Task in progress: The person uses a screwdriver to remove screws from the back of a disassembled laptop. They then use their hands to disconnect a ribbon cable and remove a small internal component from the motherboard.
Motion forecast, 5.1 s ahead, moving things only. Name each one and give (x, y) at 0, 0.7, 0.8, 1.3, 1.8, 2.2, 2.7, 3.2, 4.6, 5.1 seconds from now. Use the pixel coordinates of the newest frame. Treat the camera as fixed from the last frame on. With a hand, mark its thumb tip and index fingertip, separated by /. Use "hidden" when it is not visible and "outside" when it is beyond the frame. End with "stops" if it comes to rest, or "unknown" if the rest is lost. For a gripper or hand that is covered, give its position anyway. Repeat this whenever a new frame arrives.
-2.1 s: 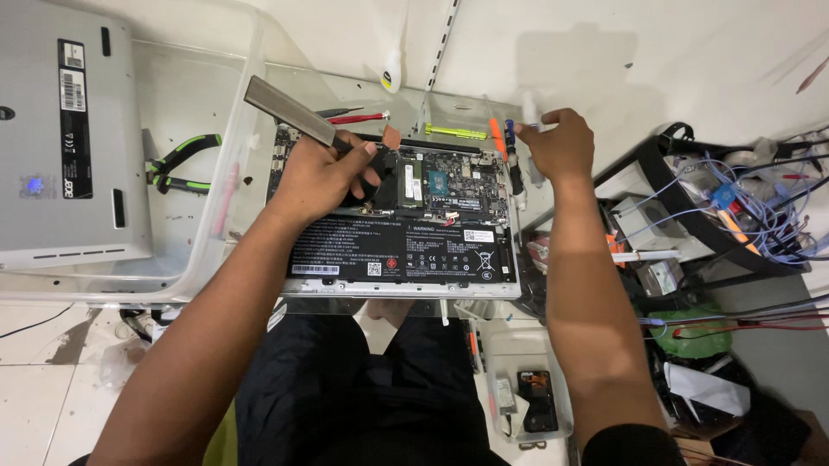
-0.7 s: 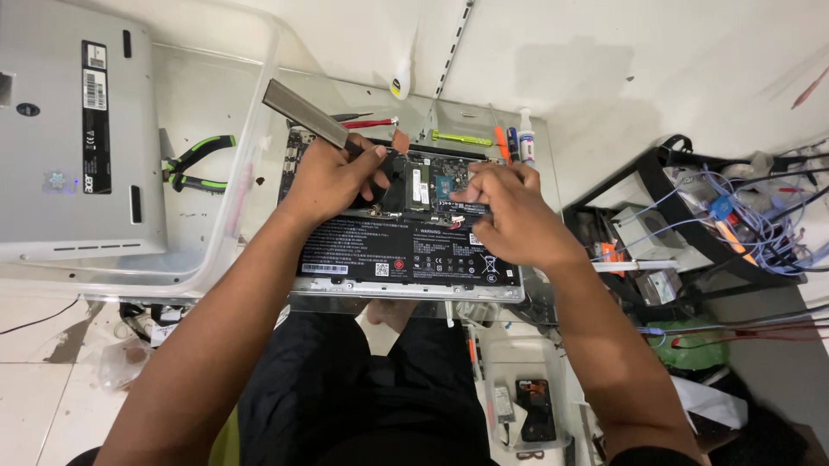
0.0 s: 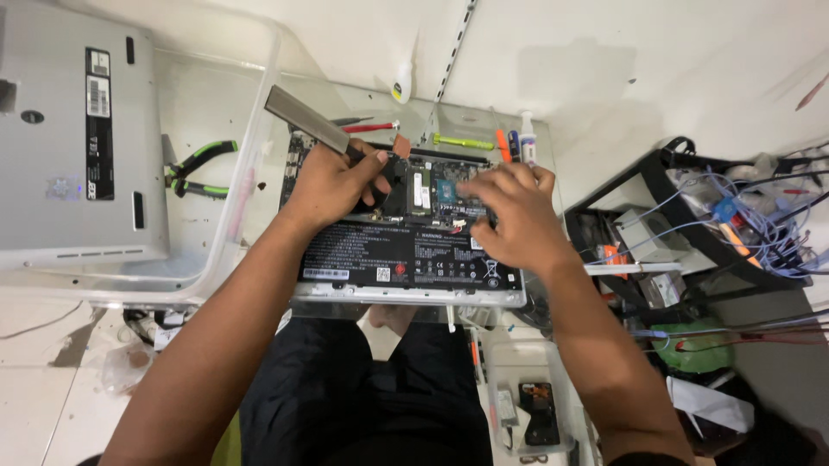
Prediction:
black heatsink with heat pipe and copper plate: (339, 140) (339, 140) (339, 141) (339, 141) (339, 141) (338, 141) (340, 141) (338, 140) (341, 156) (349, 159)
yellow-green screwdriver: (462, 142) (462, 142) (462, 142) (462, 142) (462, 142) (462, 142) (462, 142) (462, 142) (456, 141) (552, 68)
left hand: (380, 156)/(386, 172) (382, 157)/(386, 170) (381, 158)/(386, 170) (383, 158)/(388, 171) (381, 157)/(386, 169) (381, 158)/(386, 168) (382, 158)/(387, 168) (381, 154)/(386, 156) (389, 150)/(384, 145) (393, 154)/(389, 144)
right hand: (480, 222)/(462, 189) (474, 224)/(455, 202) (473, 225)/(455, 203) (470, 227)/(453, 205) (486, 199)/(471, 166) (497, 186)/(501, 156) (597, 149)/(603, 159) (607, 139)/(590, 154) (476, 145)/(468, 139) (528, 96)/(535, 85)

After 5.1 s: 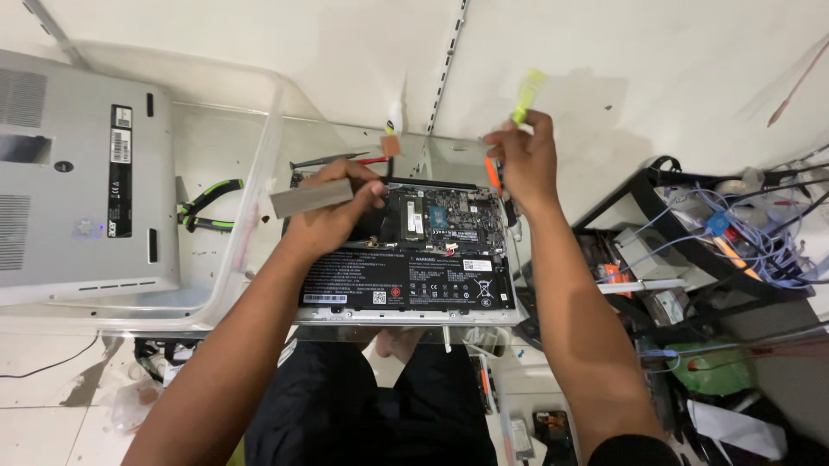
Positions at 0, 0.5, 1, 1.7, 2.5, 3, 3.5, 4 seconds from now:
black heatsink with heat pipe and copper plate: (343, 190) (389, 209) (396, 188) (403, 175) (389, 191) stops
yellow-green screwdriver: (525, 101) (496, 133) (524, 126) (501, 148) (515, 130) (484, 156) (475, 166) (472, 167)
left hand: (383, 185)/(379, 176) (417, 206)/(430, 201) (389, 148)/(406, 165) (395, 192)/(398, 172) (386, 210)/(388, 191) (386, 206)/(387, 187) (387, 204)/(389, 185) (383, 200)/(386, 184)
right hand: (508, 126)/(514, 116) (459, 152)/(468, 158) (477, 148)/(498, 139) (476, 183)/(487, 169) (504, 127)/(488, 146) (462, 192)/(469, 179) (461, 207)/(467, 188) (459, 204)/(464, 188)

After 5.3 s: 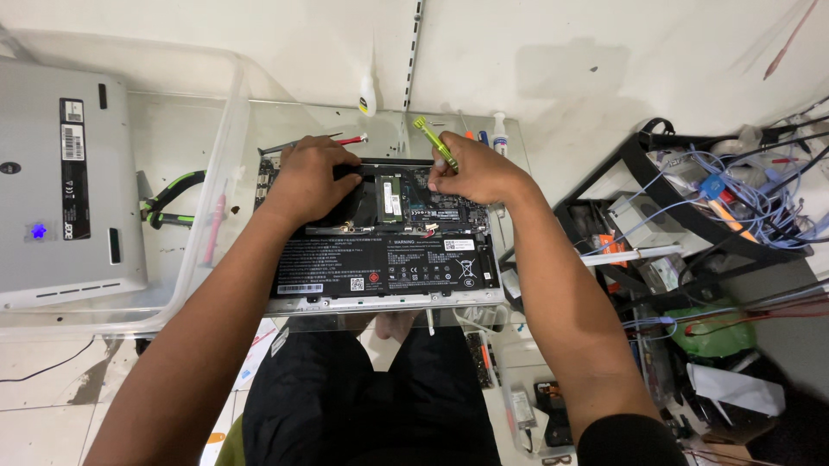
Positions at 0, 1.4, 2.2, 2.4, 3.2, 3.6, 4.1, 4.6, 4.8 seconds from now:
left hand: (353, 179)/(356, 164) (356, 176)/(358, 165) (353, 178)/(351, 164) (341, 173)/(339, 161) (342, 177)/(333, 161) (340, 177)/(333, 162) (339, 177)/(333, 163) (334, 171)/(330, 162) (333, 170)/(331, 162)
right hand: (438, 185)/(439, 168) (436, 187)/(438, 169) (436, 190)/(438, 169) (421, 194)/(433, 168) stops

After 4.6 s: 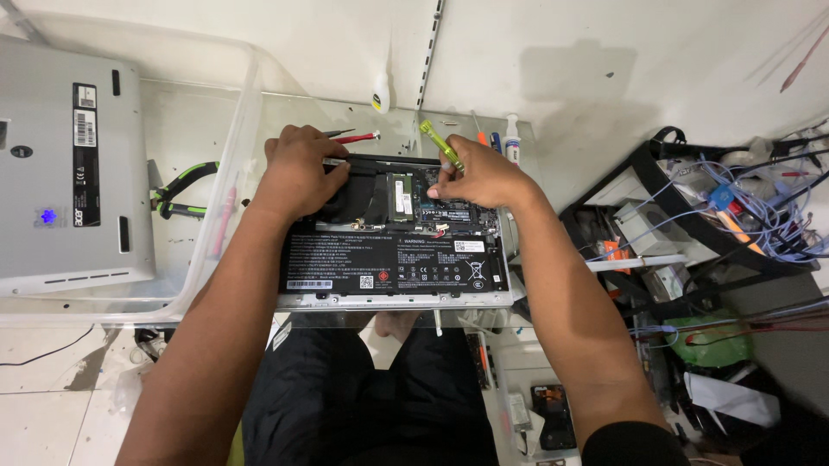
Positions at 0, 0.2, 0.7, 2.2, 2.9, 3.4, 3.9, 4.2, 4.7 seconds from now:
yellow-green screwdriver: (442, 144) (441, 144) (441, 144) (442, 146) (442, 145) (441, 145) (446, 144) (444, 143) (466, 113)
left hand: (346, 166)/(343, 158) (345, 165)/(343, 158) (345, 167)/(342, 158) (336, 191)/(341, 176) (343, 190)/(340, 174) (350, 194)/(343, 178) (347, 190)/(341, 181) (342, 189)/(335, 180) (326, 245)/(323, 223)
right hand: (439, 193)/(445, 172) (436, 193)/(446, 173) (436, 192)/(445, 171) (439, 193)/(445, 174) (436, 194)/(445, 172) (436, 194)/(445, 173) (433, 172)/(449, 164) (431, 163)/(442, 166) (454, 122)/(454, 143)

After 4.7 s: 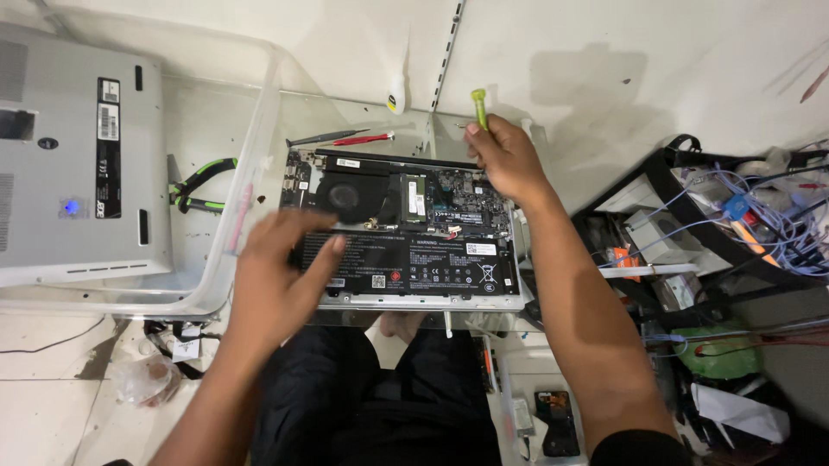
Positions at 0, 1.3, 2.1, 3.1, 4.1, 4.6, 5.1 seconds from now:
yellow-green screwdriver: (482, 115) (500, 149) (443, 153) (435, 158) stops
left hand: (341, 242)/(338, 221) (324, 160)/(314, 156) (316, 165)/(311, 163) (316, 166)/(312, 164) (329, 162)/(322, 163) (332, 160)/(323, 163) (335, 155)/(326, 157)
right hand: (470, 124)/(468, 145) (518, 100)/(493, 124) (425, 174)/(435, 163) (424, 171)/(433, 173) (427, 176)/(434, 170) stops

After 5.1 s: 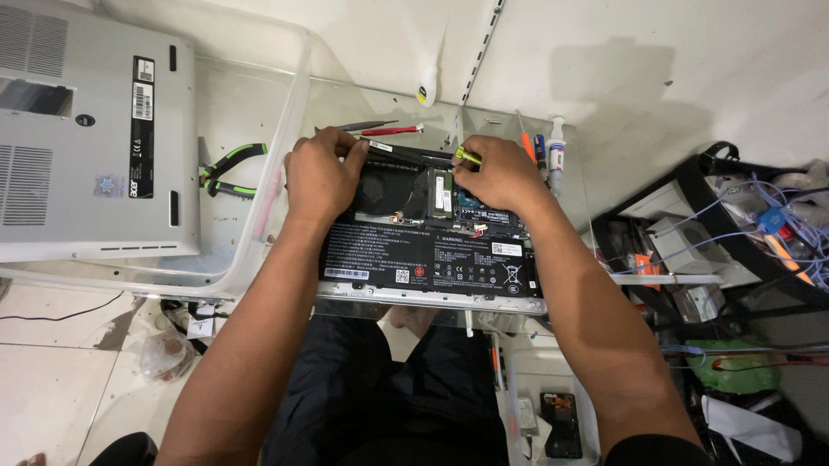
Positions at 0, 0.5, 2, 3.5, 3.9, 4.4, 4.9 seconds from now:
black heatsink with heat pipe and copper plate: (408, 153) (407, 153) (421, 136) (431, 131) stops
yellow-green screwdriver: (468, 157) (468, 156) (479, 151) (487, 149) stops
left hand: (365, 146)/(355, 147) (362, 147)/(353, 147) (375, 170)/(369, 164) (339, 163)/(360, 160) (338, 162)/(346, 160) (349, 159)/(343, 157) (353, 161)/(348, 158)
right hand: (455, 174)/(460, 165) (455, 174)/(458, 160) (462, 162)/(468, 144) (473, 155)/(475, 143) stops

